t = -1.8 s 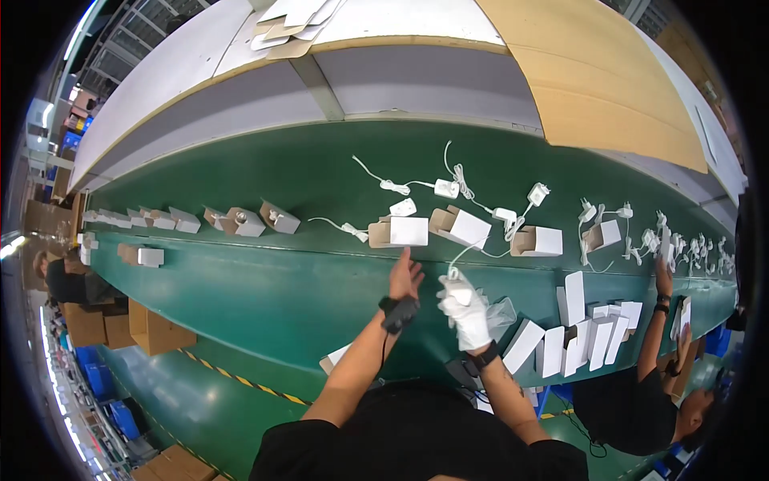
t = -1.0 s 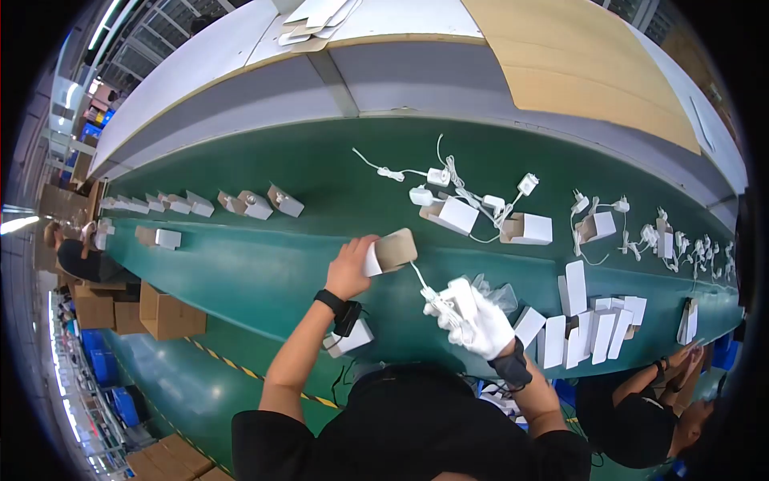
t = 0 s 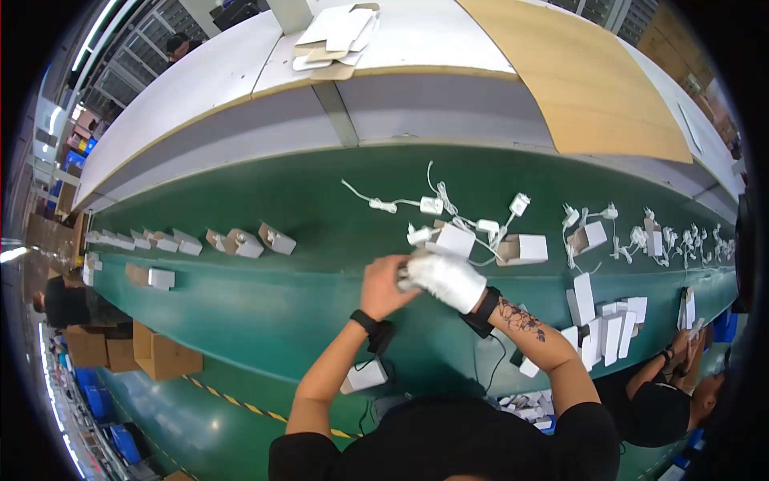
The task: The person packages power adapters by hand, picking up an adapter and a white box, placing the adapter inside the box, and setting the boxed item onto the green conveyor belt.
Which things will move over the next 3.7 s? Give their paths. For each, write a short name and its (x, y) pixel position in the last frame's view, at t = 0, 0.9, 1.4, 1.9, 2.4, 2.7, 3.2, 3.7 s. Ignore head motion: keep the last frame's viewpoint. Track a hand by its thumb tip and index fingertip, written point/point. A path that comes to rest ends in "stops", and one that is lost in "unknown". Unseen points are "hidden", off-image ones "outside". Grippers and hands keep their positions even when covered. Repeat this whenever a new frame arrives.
small white box: (405, 275) (312, 232) stops
white power adapter: (419, 237) (475, 314) (456, 293) (459, 288) (462, 291) (471, 285) (469, 274) (446, 287)
small white box: (453, 240) (453, 240) (453, 240) (404, 231) (385, 238) (385, 238) (398, 256) (431, 290)
left hand: (408, 288)/(403, 259) (434, 275)/(453, 265) (424, 275)/(428, 258) (416, 232)/(384, 213) (443, 270)/(453, 264) (430, 258)/(422, 245) (385, 271)/(385, 244) (432, 307)/(427, 273)
right hand: (427, 285)/(424, 277) (466, 322)/(463, 304) (455, 299)/(450, 287) (455, 299)/(450, 280) (468, 295)/(453, 284) (468, 290)/(461, 284) (467, 288)/(469, 273) (449, 295)/(440, 285)

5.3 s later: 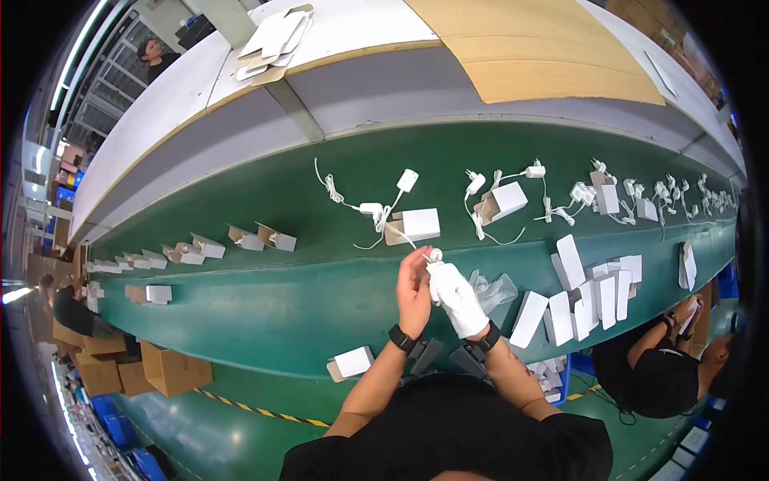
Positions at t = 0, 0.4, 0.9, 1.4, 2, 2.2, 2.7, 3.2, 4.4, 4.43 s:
white power adapter: (440, 274) (486, 259) (525, 270) (448, 295) (379, 326) (344, 318) (252, 251) (213, 280) stops
small white box: (413, 226) (397, 216) (419, 230) (420, 290) (384, 319) (354, 312) (255, 252) (220, 271) stops
white power adapter: (371, 208) (371, 208) (371, 208) (371, 208) (371, 208) (371, 208) (309, 223) (330, 245) (409, 323) (409, 323)
small white box: (351, 363) (351, 363) (351, 363) (351, 363) (351, 363) (351, 363) (351, 363) (351, 363) (302, 295) (303, 295)
left hand: (430, 270)/(421, 244) (413, 213)/(393, 225) (426, 241)/(413, 232) (398, 300)/(418, 265) (393, 319)/(406, 279) (386, 317)/(388, 275) (287, 258)/(261, 250) (347, 269)/(375, 259) (316, 277)/(302, 311) (313, 278)/(301, 311)
right hand: (441, 288)/(435, 274) (479, 267)/(491, 248) (506, 294)/(524, 263) (451, 298)/(435, 279) (420, 312)/(406, 297) (407, 298)/(397, 288) (321, 234)/(315, 231) (353, 253)/(345, 242) (423, 326)/(421, 306) (423, 327)/(422, 307)

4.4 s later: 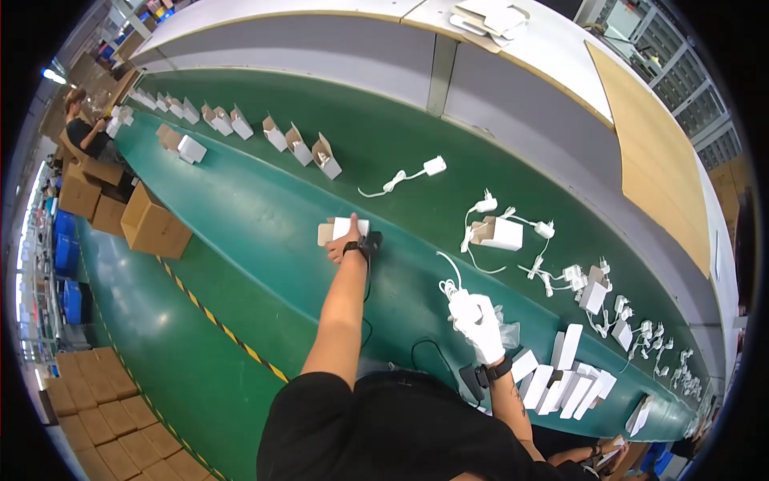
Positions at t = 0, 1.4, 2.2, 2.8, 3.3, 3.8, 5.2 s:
white power adapter: (464, 308) (434, 288) (320, 205) hidden hidden hidden hidden
small white box: (345, 231) (417, 275) (336, 169) (350, 144) stops
white power adapter: (434, 166) (434, 166) (411, 153) (454, 194) (492, 270) (561, 293) (508, 283)
small white box: (497, 233) (497, 233) (497, 233) (497, 233) (497, 233) (436, 201) (495, 278)
left hand: (359, 222)/(325, 244) (404, 280)/(417, 257) (338, 200)/(314, 183) (376, 254)/(402, 276) (458, 248)/(469, 246) (451, 199)/(432, 210) (443, 288)/(468, 259)
right hand: (457, 321)/(464, 304) (442, 301)/(436, 293) (414, 174)/(414, 157) (415, 242)/(426, 231) (443, 290)/(453, 272) (493, 323)/(507, 312) (457, 294)/(451, 281)

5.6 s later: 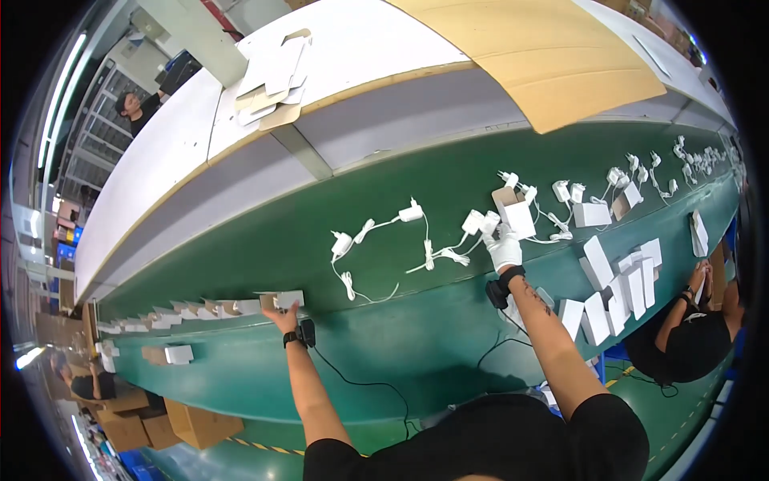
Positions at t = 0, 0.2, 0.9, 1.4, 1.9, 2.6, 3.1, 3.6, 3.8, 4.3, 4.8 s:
white power adapter: (341, 244) (341, 244) (391, 196) (421, 235) (515, 302) hidden hidden hidden hidden hidden hidden
white power adapter: (411, 213) (411, 213) (411, 213) (434, 215) (489, 277) (508, 282) stops
white power adapter: (473, 222) (473, 222) (462, 211) (487, 255) (526, 274) (539, 278) stops
white power adapter: (490, 222) (489, 221) (475, 209) (507, 252) (555, 282) (638, 341) (712, 389) (614, 327) (586, 327) hidden (525, 378)
small white box: (570, 320) (570, 320) (570, 320) (570, 320) (570, 320) (570, 320) (544, 315) (460, 306) (417, 298) (444, 326) (444, 326)
small white box: (595, 319) (595, 319) (595, 319) (595, 319) (595, 319) (595, 319) (595, 319) (566, 298) (544, 291) (553, 296) (563, 302)
left hand: (298, 299)/(266, 292) (297, 302)/(262, 299) (414, 233)/(399, 200) (416, 259)/(418, 247) (501, 302)/(497, 289) (505, 297)/(500, 274) (541, 322)/(549, 321) (466, 315)/(459, 281) (431, 310)/(409, 281) (518, 343)/(543, 342) (487, 314)/(489, 284)
right hand: (485, 232)/(497, 222) (481, 227)/(498, 220) (452, 228)/(455, 212) (471, 269)/(476, 258) (513, 274)/(519, 265) (547, 343)/(538, 317) (636, 379)/(640, 352) (583, 314)/(586, 314) (549, 316)/(553, 315) (610, 343)/(599, 335) (488, 347)/(487, 332)

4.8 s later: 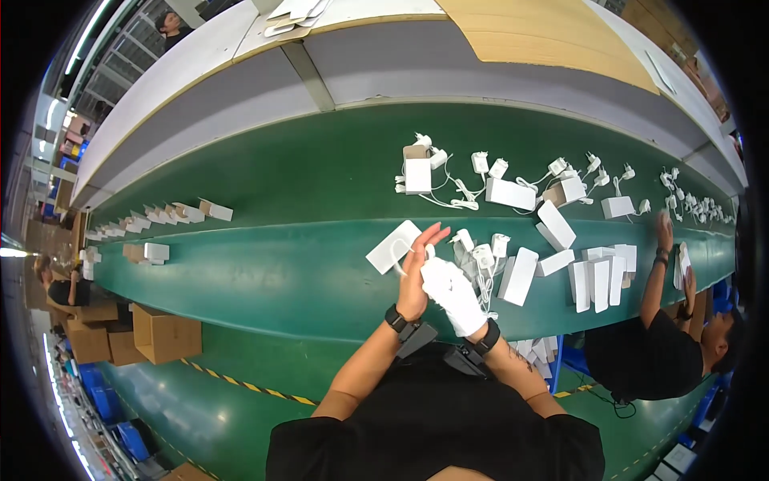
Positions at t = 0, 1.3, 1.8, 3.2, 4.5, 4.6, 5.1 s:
white power adapter: (437, 275) (385, 237) (279, 170) stops
small white box: (393, 247) (379, 244) (280, 175) stops
small white box: (417, 171) (417, 171) (417, 171) (368, 181) (313, 171) stops
white power adapter: (423, 141) (423, 141) (386, 153) (416, 195) (312, 167) stops
white power adapter: (439, 158) (439, 158) (439, 158) (439, 158) (384, 181) (388, 179) (424, 226)
left hand: (429, 247)/(437, 227) (390, 272)/(385, 241) (318, 214)/(280, 193) (374, 206)/(357, 193) (325, 212)/(306, 202) (327, 216)/(310, 207) (406, 216)/(423, 210)
right hand: (428, 283)/(430, 270) (405, 256)/(399, 248) (387, 164)/(398, 165) (440, 230)/(430, 214) (392, 191)/(397, 191) (392, 191)/(397, 189) (415, 246)/(417, 238)

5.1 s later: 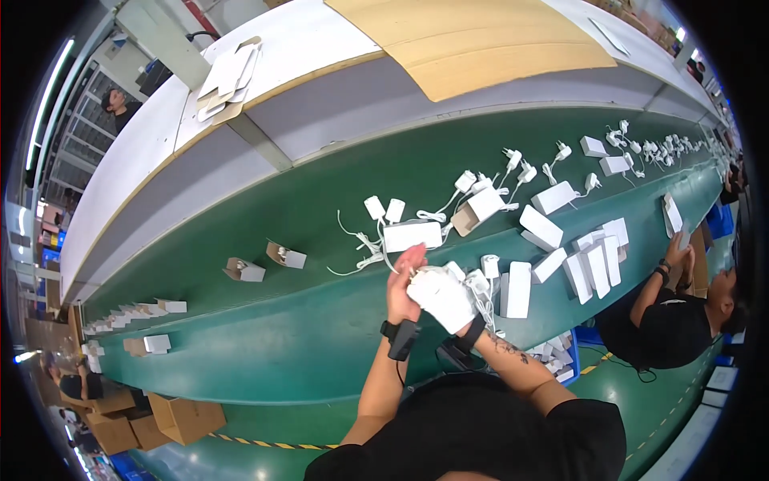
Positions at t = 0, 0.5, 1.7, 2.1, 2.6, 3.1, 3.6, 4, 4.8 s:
white power adapter: (425, 287) (541, 319) (399, 286) (298, 267) (283, 262) (283, 262) (283, 262) hidden hidden
small white box: (413, 236) (417, 239) (442, 228) (442, 228) (442, 228) (442, 228) (442, 228) (442, 228) (395, 243)
small white box: (517, 290) (517, 290) (395, 288) (297, 267) (287, 267) stops
white power adapter: (374, 208) (374, 208) (374, 208) (358, 219) (348, 218) (395, 280) (465, 281) (479, 253) (485, 274)
left hand: (396, 261)/(412, 248) (406, 267)/(402, 226) (414, 305)/(400, 274) (331, 271)/(295, 262) (369, 333)/(346, 321) (371, 290)/(370, 271) (411, 319)/(410, 309) (398, 289)/(408, 273) (409, 230)/(387, 246)
right hand: (414, 291)/(415, 283) (520, 314)/(519, 312) (402, 292)/(401, 285) (364, 231)/(367, 207) (355, 226)/(354, 215) (413, 295)/(402, 282) (427, 306)/(426, 282) (458, 262)/(444, 259) (476, 281)/(475, 266)

